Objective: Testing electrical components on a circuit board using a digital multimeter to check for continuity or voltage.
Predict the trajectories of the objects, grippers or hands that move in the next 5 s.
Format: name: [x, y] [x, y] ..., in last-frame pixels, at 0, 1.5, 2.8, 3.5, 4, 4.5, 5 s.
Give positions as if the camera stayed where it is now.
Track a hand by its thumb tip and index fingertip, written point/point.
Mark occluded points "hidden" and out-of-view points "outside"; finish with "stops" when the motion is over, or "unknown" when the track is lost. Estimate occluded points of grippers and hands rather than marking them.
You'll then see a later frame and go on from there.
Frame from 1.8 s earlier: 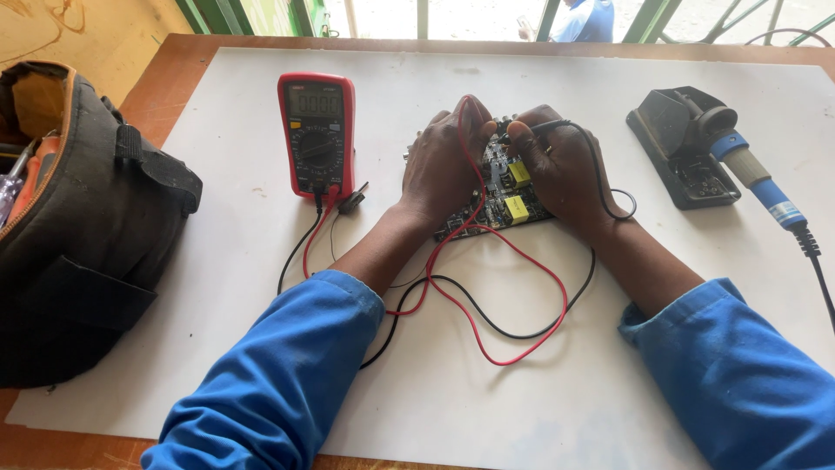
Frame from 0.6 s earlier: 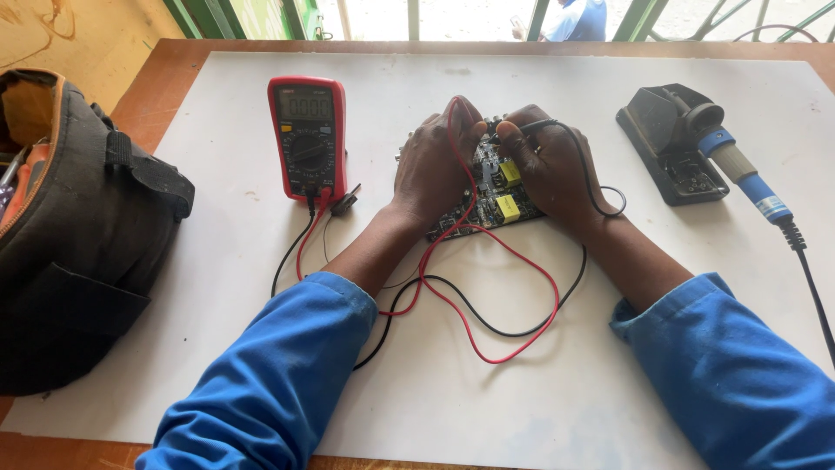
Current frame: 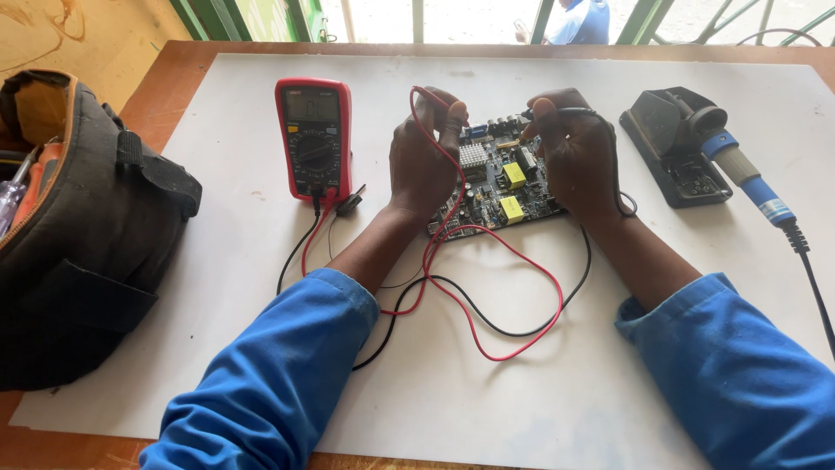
red multimeter probe: [438, 104] [408, 115] [438, 137] [435, 134] stops
black multimeter probe: [545, 112] [535, 121] [500, 146] stops
circuit board: [493, 178] [490, 161] [480, 160] stops
left hand: [456, 103]/[457, 110] [431, 112]/[435, 122] [456, 134]/[454, 151] [452, 131]/[453, 150] stops
right hand: [545, 97]/[526, 133] [497, 173]/[501, 111] [482, 136]/[474, 162] stops

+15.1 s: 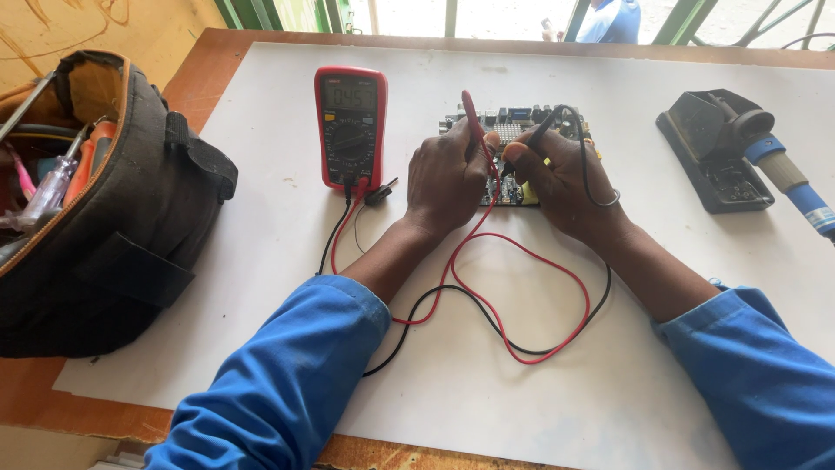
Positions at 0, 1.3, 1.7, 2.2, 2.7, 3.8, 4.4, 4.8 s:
black multimeter probe: [531, 141] [533, 139] [534, 139] [533, 139] [533, 136] [540, 133] stops
left hand: [491, 126]/[482, 155] [492, 126]/[485, 150] [494, 127]/[485, 155] [493, 126]/[486, 154] [495, 127]/[486, 154] [492, 124]/[485, 145] [498, 126]/[492, 143] [507, 134]/[497, 152]
right hand: [507, 144]/[508, 154] [512, 140]/[513, 157] [513, 140]/[515, 157] [512, 138]/[513, 158] [514, 138]/[513, 157] [525, 121]/[518, 150] stops

